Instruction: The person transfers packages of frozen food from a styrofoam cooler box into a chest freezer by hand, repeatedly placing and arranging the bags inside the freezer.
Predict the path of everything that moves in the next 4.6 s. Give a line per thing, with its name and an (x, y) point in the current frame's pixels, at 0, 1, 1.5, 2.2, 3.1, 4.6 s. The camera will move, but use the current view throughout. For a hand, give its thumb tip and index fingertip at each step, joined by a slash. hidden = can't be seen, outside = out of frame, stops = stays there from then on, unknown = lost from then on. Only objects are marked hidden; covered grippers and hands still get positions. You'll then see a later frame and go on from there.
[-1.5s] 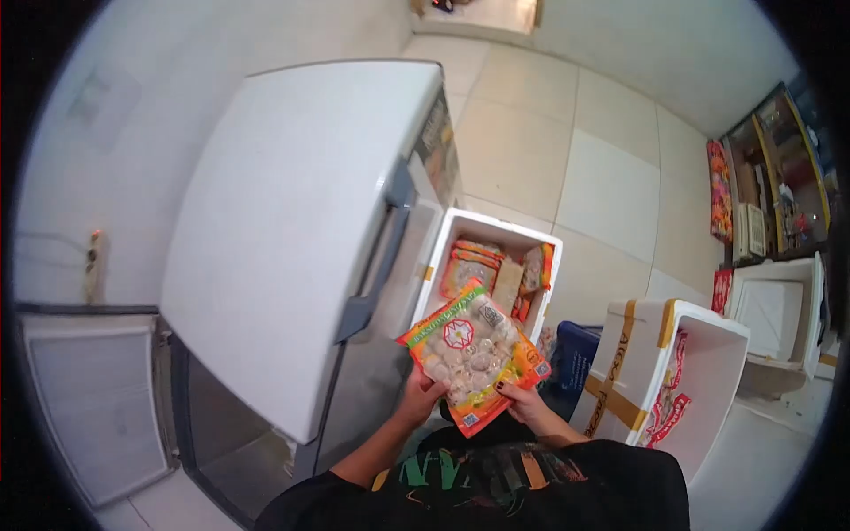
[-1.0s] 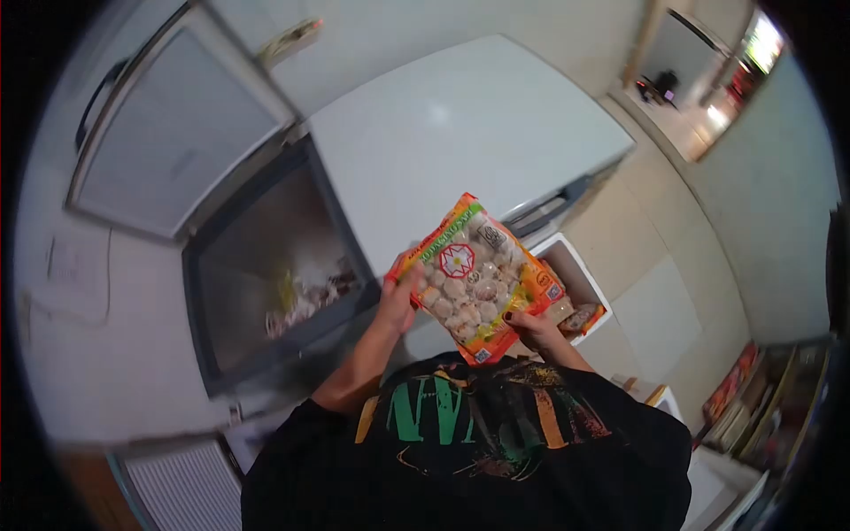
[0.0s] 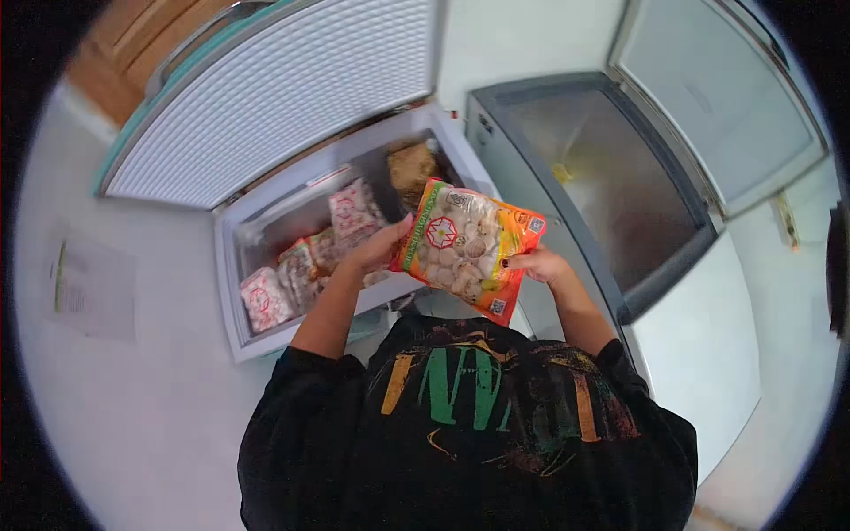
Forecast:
orange-edged bag of meatballs: (469, 250) (355, 257) (360, 256) (343, 239) (356, 267) (316, 274)
left hand: (409, 217)/(430, 229) (299, 217)/(306, 240) (305, 218)/(311, 234) (271, 239)/(267, 236) (328, 269)/(323, 262) (364, 369)/(348, 361)
right hand: (508, 263)/(497, 238) (357, 233)/(359, 226) (355, 231)/(355, 223) (350, 218)/(353, 214) (357, 247)/(359, 238) (316, 268)/(316, 257)

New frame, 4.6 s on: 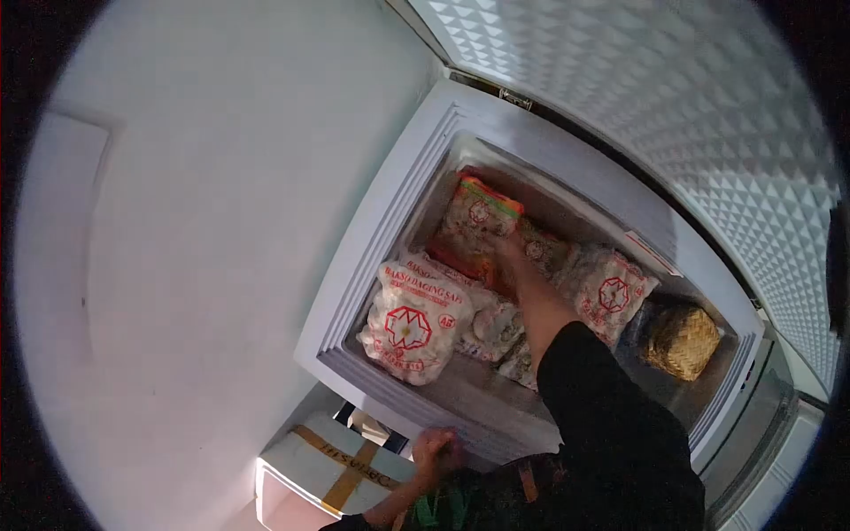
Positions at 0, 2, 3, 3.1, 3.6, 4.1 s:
orange-edged bag of meatballs: (475, 223) (506, 234) hidden hidden hidden hidden
left hand: (451, 447)/(445, 434) (574, 302)/(582, 267) (732, 395)/(729, 386) (743, 486)/(743, 484) outside (538, 521)/(538, 518)
right hand: (488, 232)/(499, 217) (634, 368)/(621, 358) (641, 492)/(641, 484) (639, 520)/(640, 511) outside (525, 526)/(525, 519)

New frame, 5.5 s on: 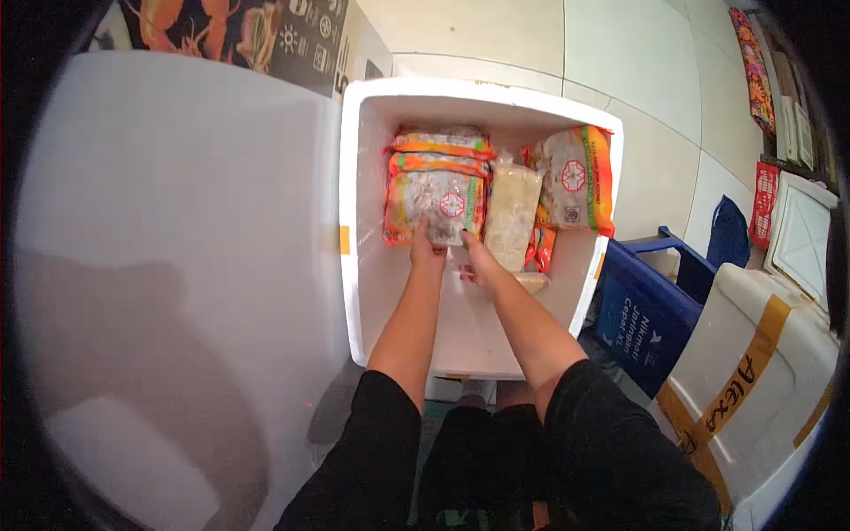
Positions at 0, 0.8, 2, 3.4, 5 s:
orange-edged bag of meatballs: (433, 207) (463, 333) outside outside (548, 524)
left hand: (424, 215)/(428, 215) (456, 393)/(435, 351) unknown
right hand: (461, 230)/(460, 241) (516, 373)/(501, 347) unknown

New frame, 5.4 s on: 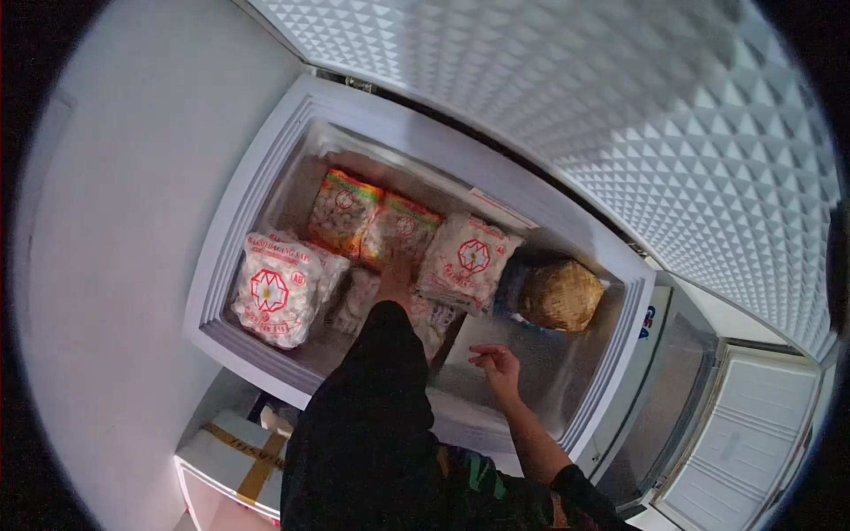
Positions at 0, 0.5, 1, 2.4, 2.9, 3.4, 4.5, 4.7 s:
left hand: (411, 259)/(410, 242) (379, 294)/(384, 287) (393, 335)/(392, 309) (490, 376)/(482, 358) (587, 484)/(586, 479) (481, 523)/(480, 523) (411, 518)/(412, 519) (405, 527)/(409, 523)
right hand: (488, 355)/(479, 351) (479, 380)/(475, 373) (542, 374)/(532, 354) (506, 510)/(506, 506) (511, 513)/(510, 508) (466, 517)/(465, 514) (406, 512)/(399, 508) (408, 511)/(404, 509)

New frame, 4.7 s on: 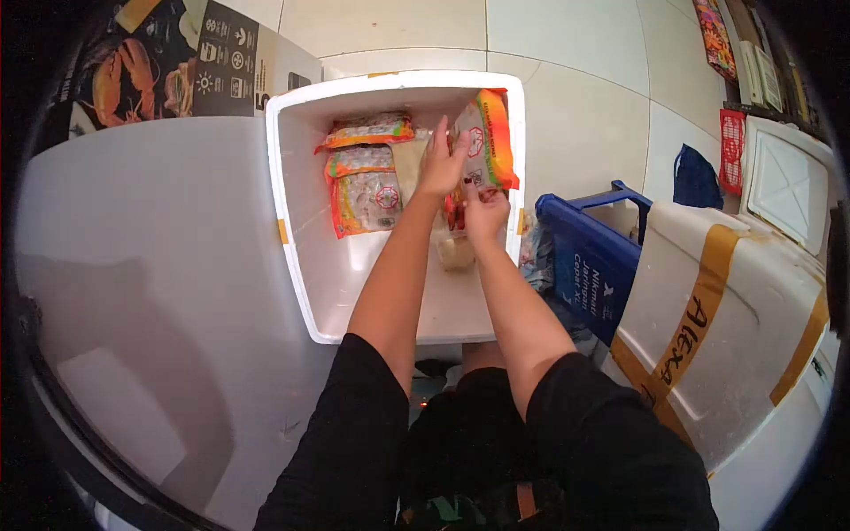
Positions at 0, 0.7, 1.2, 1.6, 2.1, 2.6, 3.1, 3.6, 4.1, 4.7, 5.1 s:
orange-edged bag of meatballs: (483, 142) (468, 252) (431, 422) outside outside outside outside outside outside (565, 518) (550, 506)
left hand: (466, 137)/(443, 122) (451, 231)/(445, 202) (409, 436)/(362, 379) outside outside outside outside outside outside (564, 499)/(574, 488) (551, 485)/(551, 477)
right hand: (468, 183)/(477, 187) (513, 249)/(504, 235) (468, 432)/(478, 386) outside outside outside outside outside outside (522, 526)/(523, 523) (514, 530)/(517, 528)

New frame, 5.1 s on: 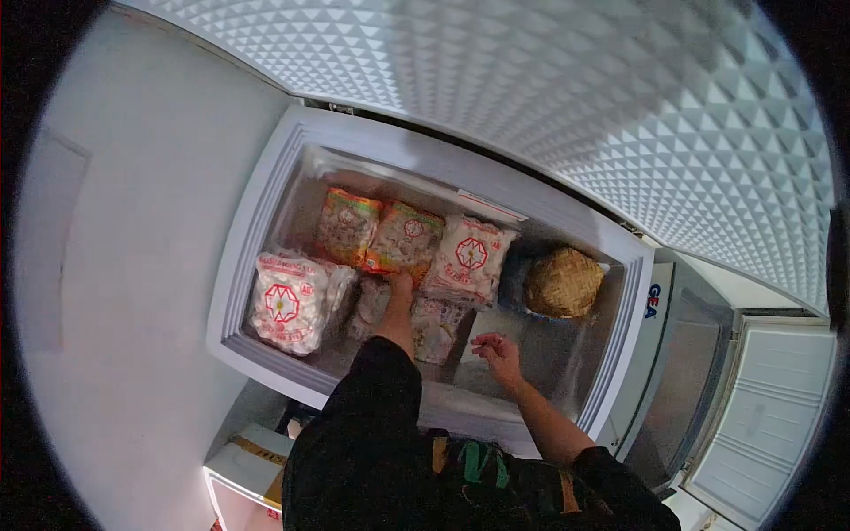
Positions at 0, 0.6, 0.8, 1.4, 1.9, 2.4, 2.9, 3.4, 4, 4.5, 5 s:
left hand: (397, 259)/(395, 258) (412, 295)/(410, 297) (425, 325)/(420, 324) (456, 336)/(456, 318) (566, 324)/(563, 323) (593, 445)/(597, 442) (524, 518)/(525, 516) (504, 493)/(503, 490) (487, 483)/(491, 474) (486, 488)/(486, 484) (495, 493)/(499, 488)
right hand: (484, 345)/(477, 340) (495, 360)/(489, 354) (511, 364)/(505, 357) (534, 365)/(530, 358) (603, 409)/(595, 411) (596, 486)/(591, 477) (514, 509)/(512, 506) (478, 508)/(477, 508) (472, 483)/(473, 483) (483, 492)/(474, 497) (477, 495)/(473, 486)

